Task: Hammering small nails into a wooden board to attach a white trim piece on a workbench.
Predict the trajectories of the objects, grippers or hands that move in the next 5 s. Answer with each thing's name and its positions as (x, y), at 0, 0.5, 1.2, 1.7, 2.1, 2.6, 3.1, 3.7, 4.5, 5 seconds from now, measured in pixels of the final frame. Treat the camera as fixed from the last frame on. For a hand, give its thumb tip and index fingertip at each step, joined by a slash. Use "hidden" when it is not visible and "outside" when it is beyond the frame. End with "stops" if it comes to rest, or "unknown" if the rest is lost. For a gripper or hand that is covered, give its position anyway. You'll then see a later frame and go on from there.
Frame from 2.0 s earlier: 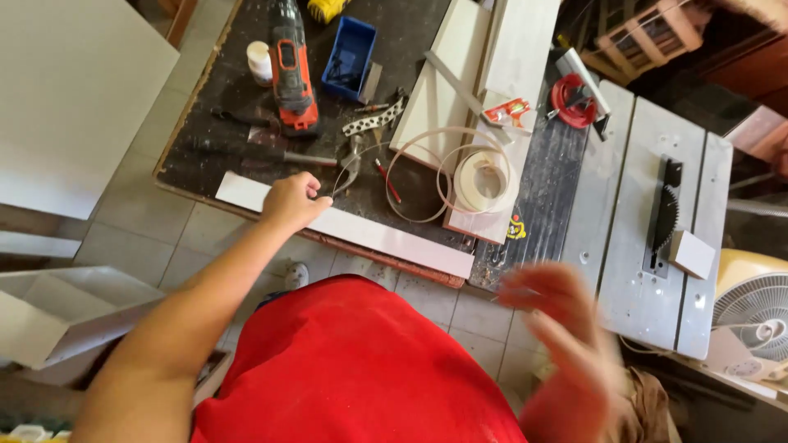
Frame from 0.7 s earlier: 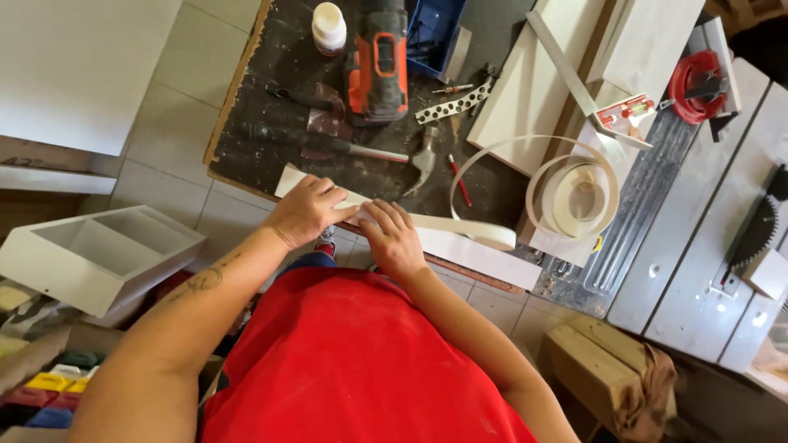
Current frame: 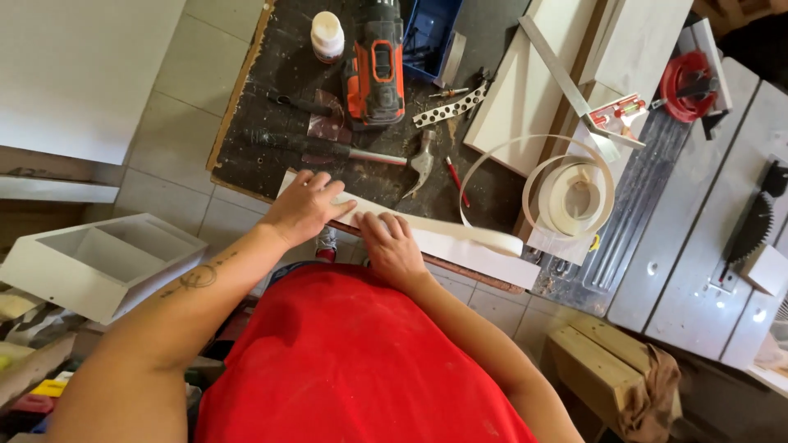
dark metal hole punch: (302, 103) (303, 106) (307, 204) (335, 199) (346, 211) (343, 210) (346, 209) (340, 206) (311, 188) (340, 211)
white edge banding strip, partly coiled: (453, 230) (445, 238) (445, 239) (441, 236) (432, 233) (413, 231) (403, 229) (406, 228) (434, 232) (435, 233)
left hand: (341, 200)/(346, 204) (285, 115)/(292, 96) (308, 202)/(305, 198) (335, 200)/(333, 202) (346, 210)/(341, 188) (292, 209)/(295, 205) (305, 214)/(316, 205) (305, 217)/(316, 204) (308, 183)/(303, 177) (330, 219)/(330, 204)
right hand: (367, 238)/(357, 219) (370, 235)/(346, 208) (356, 229)/(342, 208) (348, 228)/(343, 208) (333, 206)/(334, 197) (332, 208)/(334, 198) (332, 205)/(336, 199) (326, 201)/(332, 196) (326, 212)/(336, 193) (333, 218)/(343, 206)

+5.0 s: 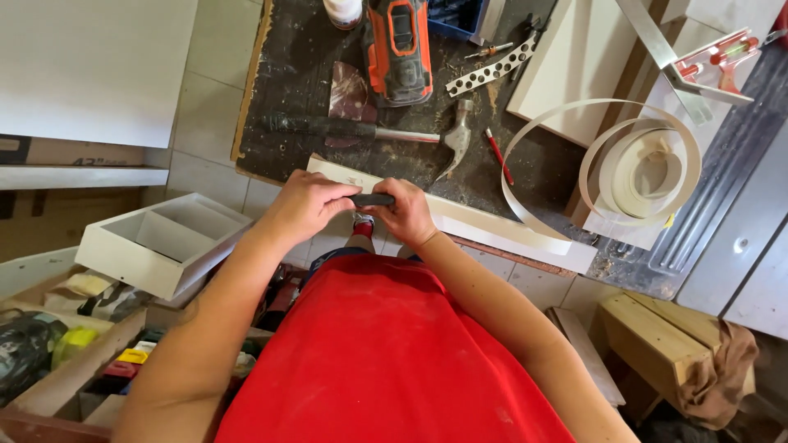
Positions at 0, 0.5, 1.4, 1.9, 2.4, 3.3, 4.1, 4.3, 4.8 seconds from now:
claw hammer with black grip: (376, 132) (376, 132) (376, 132) (376, 132) (376, 132) (376, 132) (376, 132) (374, 133) (362, 143)
dark metal hole punch: (369, 199) (332, 185) (356, 204) (372, 205) stops
white edge banding strip, partly coiled: (474, 219) (474, 216) (473, 217) (457, 218) (433, 213) (469, 213) (459, 216) (451, 214) (452, 216)
left hand: (359, 209)/(359, 192) (340, 187)/(336, 182) (362, 202)/(363, 197) (324, 202)/(320, 195) (327, 188)/(331, 183) (359, 208)/(359, 202) (345, 145)/(341, 134) (364, 142)/(361, 114) (358, 149)/(351, 137)
right hand: (363, 206)/(373, 193) (366, 196)/(367, 185) (357, 204)/(360, 187) (359, 204)/(363, 192) (366, 197)/(361, 192) (362, 198)/(362, 185) (349, 205)/(353, 189) stops

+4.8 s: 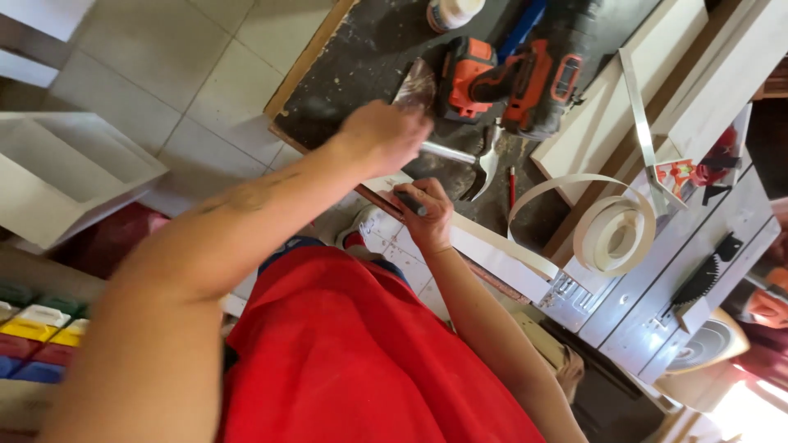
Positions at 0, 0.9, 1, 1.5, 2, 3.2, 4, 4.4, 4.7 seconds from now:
claw hammer with black grip: (424, 146) (352, 266) (348, 281) (320, 185) (325, 140) (318, 138) stops
dark metal hole punch: (410, 203) (385, 193) (379, 195) (382, 196) (393, 204) (407, 193) (418, 204) stops
white edge banding strip, partly coiled: (490, 239) (475, 232) (473, 233) (474, 235) (483, 240) (494, 239) stops
left hand: (413, 150)/(411, 136) (357, 308)/(324, 301) (353, 324)/(322, 304) (327, 216)/(294, 217) (336, 154)/(317, 132) (416, 197)/(407, 187) (431, 211)/(418, 197) (430, 212)/(420, 201) (432, 212)/(426, 199)
right hand: (390, 196)/(397, 186) (386, 196)/(389, 191) (384, 198)/(387, 190) (384, 195)/(386, 190) (392, 197)/(393, 194) (420, 207)/(414, 206) (418, 205)/(415, 205) (404, 202)/(414, 188) (403, 198)/(409, 187)

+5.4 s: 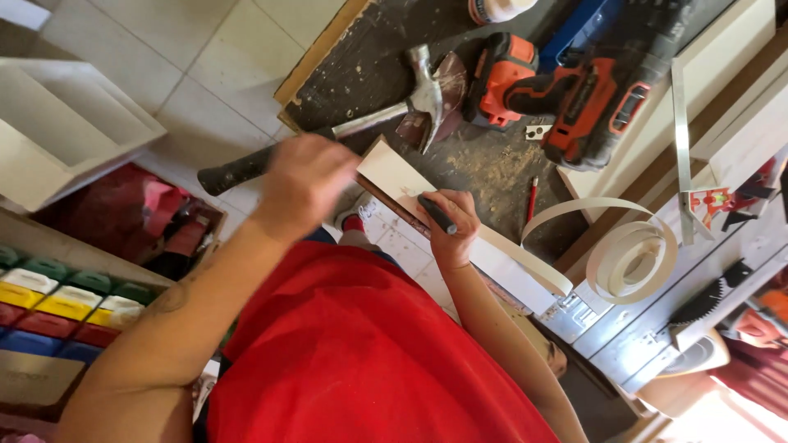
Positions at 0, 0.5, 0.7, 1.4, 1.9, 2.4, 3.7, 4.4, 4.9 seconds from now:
claw hammer with black grip: (334, 133) (334, 133) (334, 133) (332, 195) (387, 313) (351, 277) (367, 148) stops
dark metal hole punch: (436, 214) (435, 214) (436, 214) (425, 209) (410, 202) (403, 197) (401, 177) (433, 212) (429, 220)
white edge banding strip, partly coiled: (507, 249) (509, 246) (509, 247) (515, 251) (497, 243) (496, 236) (513, 250) (515, 253) (509, 247)
left hand: (364, 170)/(358, 167) (391, 204)/(405, 199) (391, 204)/(406, 199) (318, 224)/(293, 211) (362, 340)/(343, 312) (346, 297)/(310, 285) (408, 177)/(402, 173) (445, 218)/(433, 208) (445, 227)/(442, 219)
right hand: (419, 200)/(425, 193) (420, 199)/(424, 192) (421, 199)/(424, 193) (428, 198)/(426, 193) (412, 199)/(419, 193) (407, 196)/(414, 192) (441, 216)/(433, 213) (446, 220)/(438, 217) (425, 212)/(431, 203)

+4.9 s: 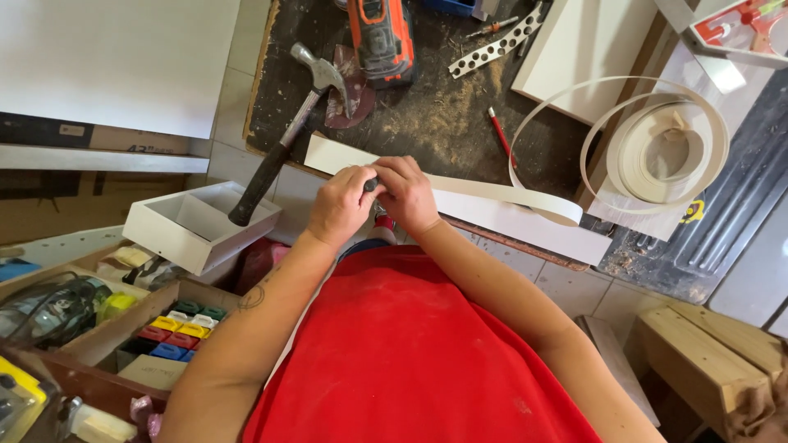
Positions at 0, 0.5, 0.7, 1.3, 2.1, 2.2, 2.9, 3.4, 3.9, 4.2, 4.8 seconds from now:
claw hammer with black grip: (284, 144) (282, 143) (278, 168) (309, 271) (278, 161) (286, 148) (289, 142) stops
dark metal hole punch: (371, 185) (372, 183) (374, 182) (370, 184) (370, 181) (372, 183) (359, 170) (352, 168) (358, 179) (364, 184) (362, 184)
left hand: (384, 185)/(374, 178) (295, 168)/(272, 144) (288, 188)/(272, 172) (304, 293)/(303, 282) (290, 174)/(267, 169) (300, 161)/(275, 156) (367, 169)/(361, 164) (357, 166)/(351, 163) (369, 180)/(361, 173) (380, 188)/(369, 178) (379, 188)/(372, 175)
right hand: (371, 180)/(372, 170) (376, 176)/(369, 172) (374, 176)/(369, 172) (371, 179)/(370, 174) (372, 177)/(369, 173) (374, 178)/(369, 174) (392, 196)/(388, 187) (393, 192)/(383, 187) (395, 193)/(384, 189) (395, 193)/(384, 189) (365, 176)/(363, 172)

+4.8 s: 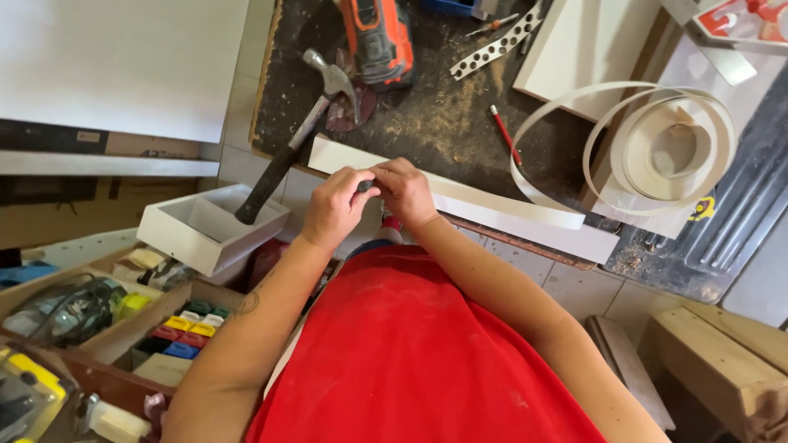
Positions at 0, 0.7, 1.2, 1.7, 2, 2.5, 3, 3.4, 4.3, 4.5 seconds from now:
claw hammer with black grip: (293, 145) (287, 191) (264, 257) (300, 245) (272, 204) (296, 141) stops
dark metal hole punch: (366, 186) (366, 186) (363, 183) (362, 175) (364, 184) (371, 187) (354, 168) (349, 175) (385, 178) (389, 181)
left hand: (382, 189)/(375, 177) (262, 188)/(255, 186) (282, 289)/(274, 288) (312, 274)/(291, 271) (289, 215)/(268, 220) (309, 148)/(297, 137) (353, 165)/(348, 161) (342, 169)/(337, 164) (395, 182)/(388, 175) (399, 186)/(393, 179)
right hand: (369, 178)/(366, 173) (369, 177)/(365, 174) (367, 180)/(364, 176) (368, 177)/(364, 175) (367, 177)/(364, 174) (374, 178)/(366, 176) (391, 181)/(387, 180) (396, 184)/(395, 185) (403, 185)/(402, 189) (403, 185)/(401, 189)

